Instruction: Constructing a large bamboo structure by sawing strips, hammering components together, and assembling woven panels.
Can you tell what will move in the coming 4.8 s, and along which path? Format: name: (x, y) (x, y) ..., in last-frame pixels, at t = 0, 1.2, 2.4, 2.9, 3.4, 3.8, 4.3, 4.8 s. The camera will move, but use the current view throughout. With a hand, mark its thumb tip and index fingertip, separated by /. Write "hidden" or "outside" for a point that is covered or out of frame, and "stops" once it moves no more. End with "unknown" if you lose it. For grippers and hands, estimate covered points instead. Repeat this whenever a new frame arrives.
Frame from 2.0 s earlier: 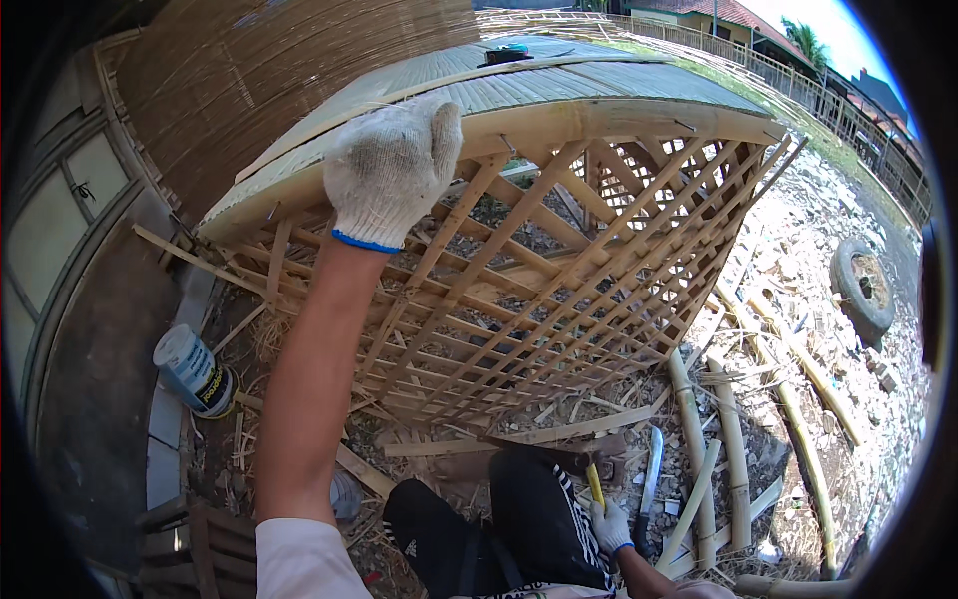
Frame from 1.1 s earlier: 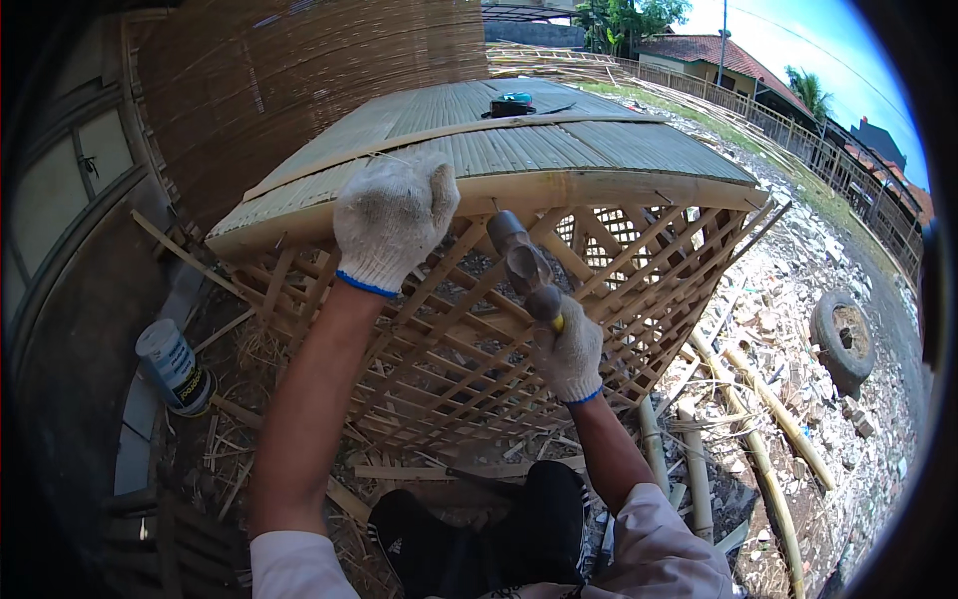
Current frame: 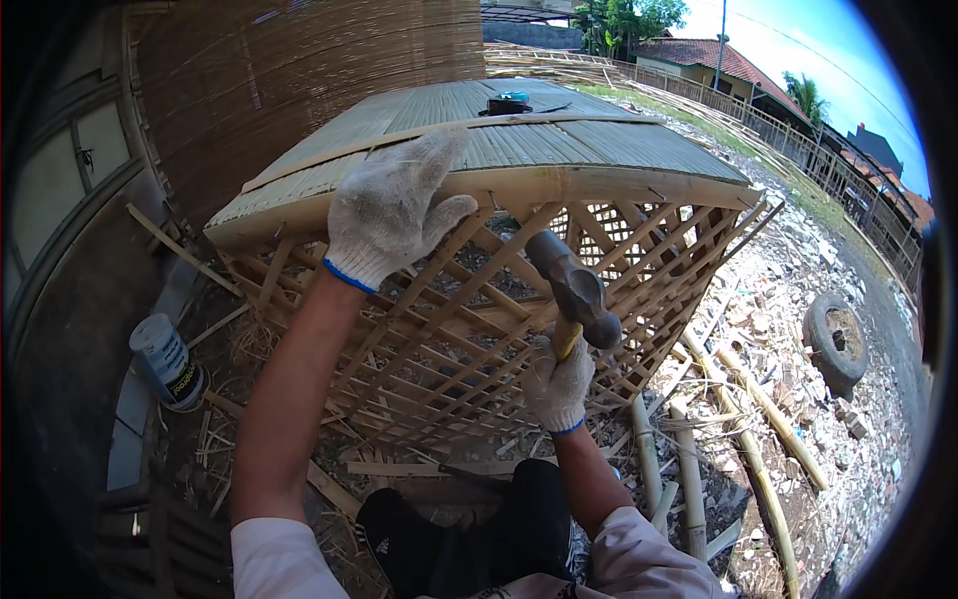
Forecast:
yellow-handled ball-peen hammer: (570, 317) (597, 340) (589, 220) (551, 195) (463, 116) (409, 153) (411, 147) (411, 145)
left hand: (463, 191)/(457, 141) (470, 215)/(459, 168) (469, 179)/(462, 172) (468, 179)/(464, 170) (487, 187)/(470, 168) (483, 171)/(479, 146) (486, 173)/(473, 161) (483, 181)/(473, 170)
right hand: (546, 347)/(547, 330) (531, 335)/(538, 334) (608, 274)/(611, 252) (580, 245)/(578, 225) (502, 135)/(486, 113) (452, 149)/(419, 137) (442, 157)/(406, 135) (432, 149)/(416, 126)

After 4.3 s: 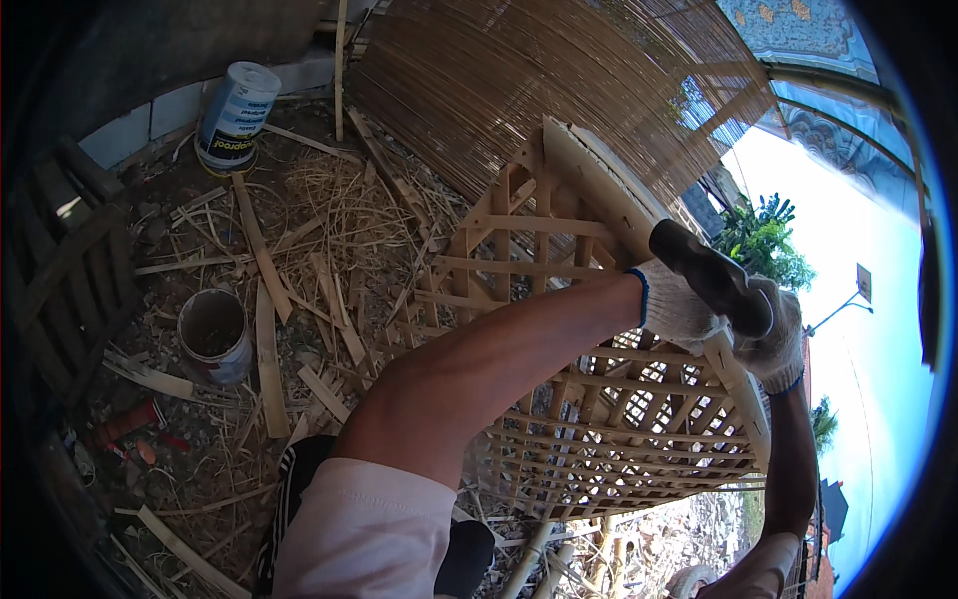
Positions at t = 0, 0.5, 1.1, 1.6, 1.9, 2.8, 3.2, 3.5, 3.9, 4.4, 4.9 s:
yellow-handled ball-peen hammer: (726, 291) (711, 277) (755, 331) (687, 265) (687, 268) (542, 37) (553, 51) (572, 66) (652, 98) (689, 257) (737, 286)
left hand: (704, 329)/(703, 313) (705, 336)/(705, 322) (708, 335)/(708, 319) (693, 303)/(700, 290) (704, 324)/(709, 316) (695, 349)/(701, 317) (700, 353)/(702, 319) (701, 352)/(704, 321) (696, 350)/(700, 320) (696, 341)/(701, 316) (703, 344)/(704, 320)
right hand: (727, 313)/(740, 289) (716, 294)/(730, 277) (735, 300)/(749, 283) (722, 300)/(735, 281) (715, 305)/(727, 283) (626, 69)/(613, 56) (592, 46)/(610, 53) (588, 45)/(613, 52) (696, 153)/(708, 148) (727, 284)/(737, 268) (732, 290)/(750, 276)

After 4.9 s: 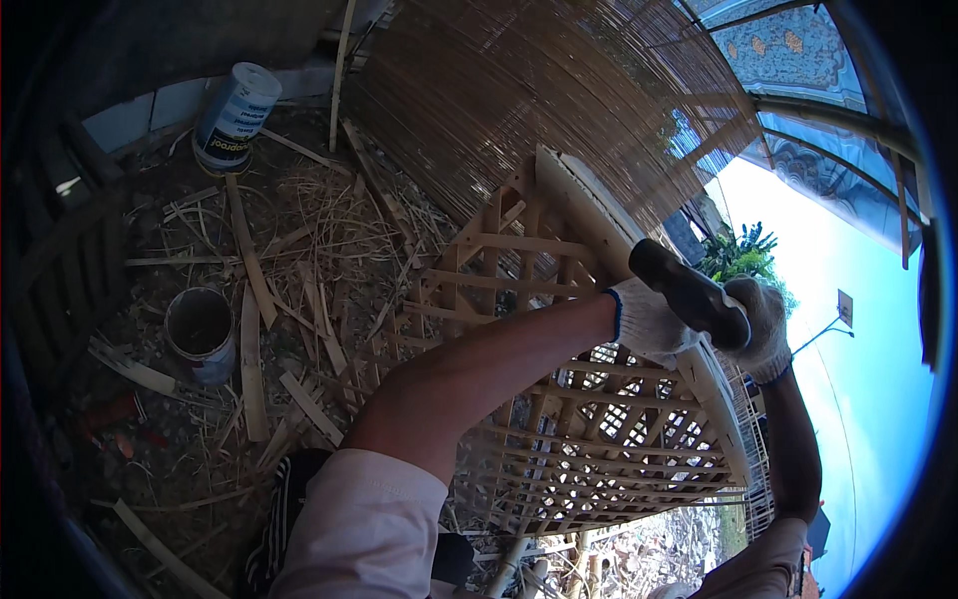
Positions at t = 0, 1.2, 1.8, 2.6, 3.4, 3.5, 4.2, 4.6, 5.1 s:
yellow-handled ball-peen hammer: (711, 304) (704, 271) (683, 270) (673, 494) (715, 426) (712, 409) (601, 461) (624, 444) (585, 500)
left hand: (678, 360)/(680, 338) (671, 350)/(677, 332) (677, 342)/(674, 334) (662, 359)/(679, 327) (655, 352)/(676, 321) (653, 349)/(674, 318) (661, 341)/(673, 305) (687, 310)/(650, 300) (686, 310)/(653, 306)
right hand: (706, 308)/(723, 294) (708, 302)/(725, 286) (688, 302)/(708, 288) (636, 510)/(631, 507) (694, 454)/(686, 444) (697, 446)/(695, 434) (577, 481)/(577, 475) (597, 446)/(613, 442) (574, 452)/(588, 447)

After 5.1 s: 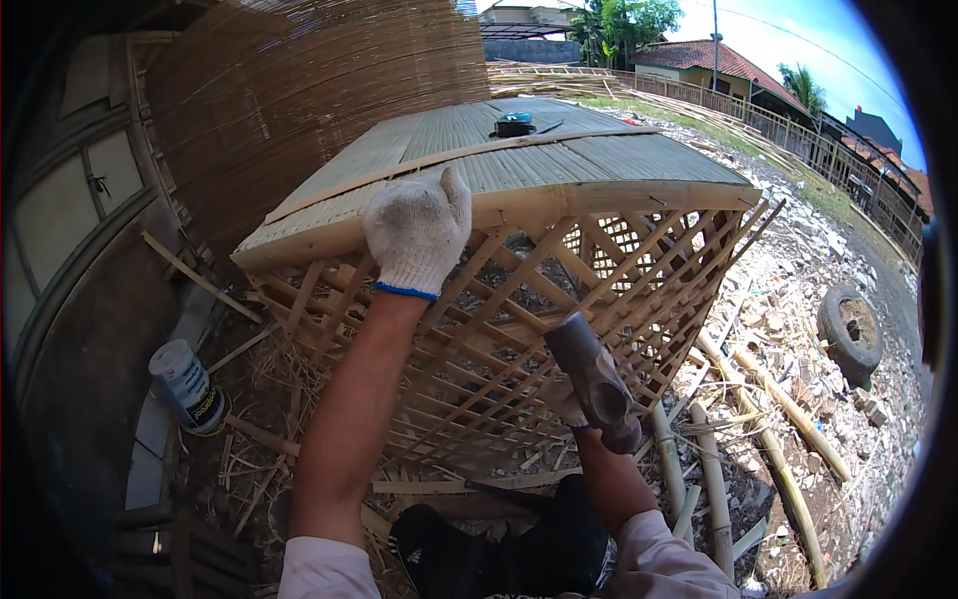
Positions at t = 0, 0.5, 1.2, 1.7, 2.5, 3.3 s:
yellow-handled ball-peen hammer: (593, 386) (565, 352) (595, 281) (583, 319) (533, 305) (538, 278)
left hand: (453, 175)/(434, 205) (499, 227)/(478, 184) (503, 225)/(474, 193) (498, 219)/(473, 192) (496, 218)/(467, 195) (493, 213)/(471, 187)
right hand: (536, 362)/(544, 346) (550, 383)/(548, 381) (570, 321)/(562, 320) (573, 354)/(569, 348) (526, 332)/(535, 324) (531, 314)/(539, 299)

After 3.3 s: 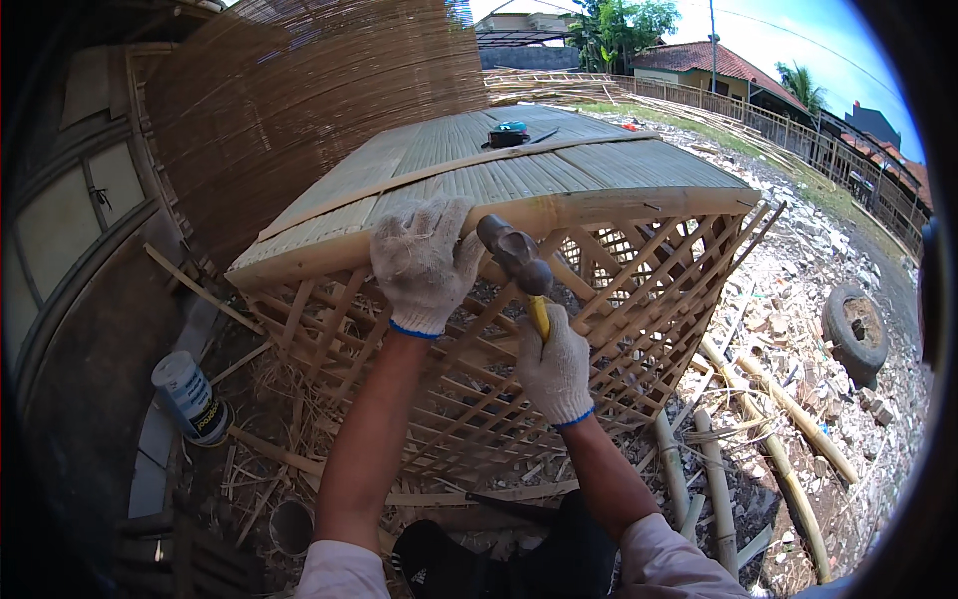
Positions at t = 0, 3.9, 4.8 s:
yellow-handled ball-peen hammer: (531, 295) hidden (598, 554)
left hand: (484, 230)/(460, 204) (486, 291)/(474, 263) (461, 539)/(454, 526)
right hand: (525, 332)/(533, 316) (570, 353)/(581, 379) (530, 568)/(537, 558)

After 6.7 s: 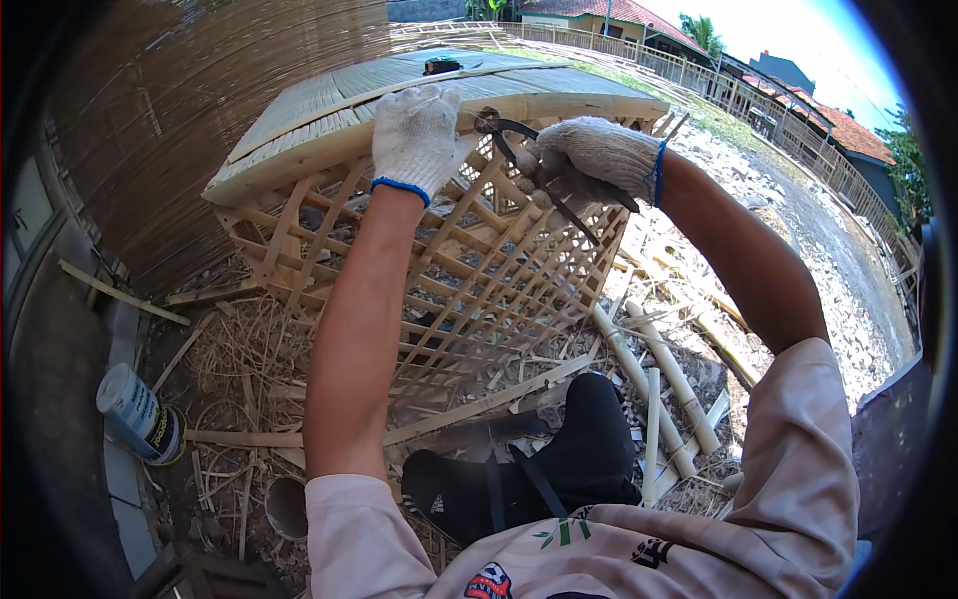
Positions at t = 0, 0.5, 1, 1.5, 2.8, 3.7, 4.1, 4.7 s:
yellow-handled ball-peen hammer: (592, 437) (592, 437) (592, 437) (592, 437) (592, 437) (597, 425) (595, 351) (538, 137)
black metal pincers: (531, 165) (516, 128) (530, 146) (823, 264) (506, 446) hidden hidden hidden
left hand: (472, 135)/(450, 93) (477, 123)/(444, 96) (471, 127)/(442, 105) (485, 139)/(443, 98) (459, 461)/(457, 456) (456, 109)/(456, 97) (462, 117)/(463, 106) (450, 126)/(459, 112)
right hand: (535, 159)/(525, 176) (553, 163)/(564, 158) (537, 182)/(542, 192) (832, 287)/(823, 290) (524, 462)/(513, 457) (594, 438)/(597, 435) (601, 371)/(600, 357) (537, 174)/(547, 134)

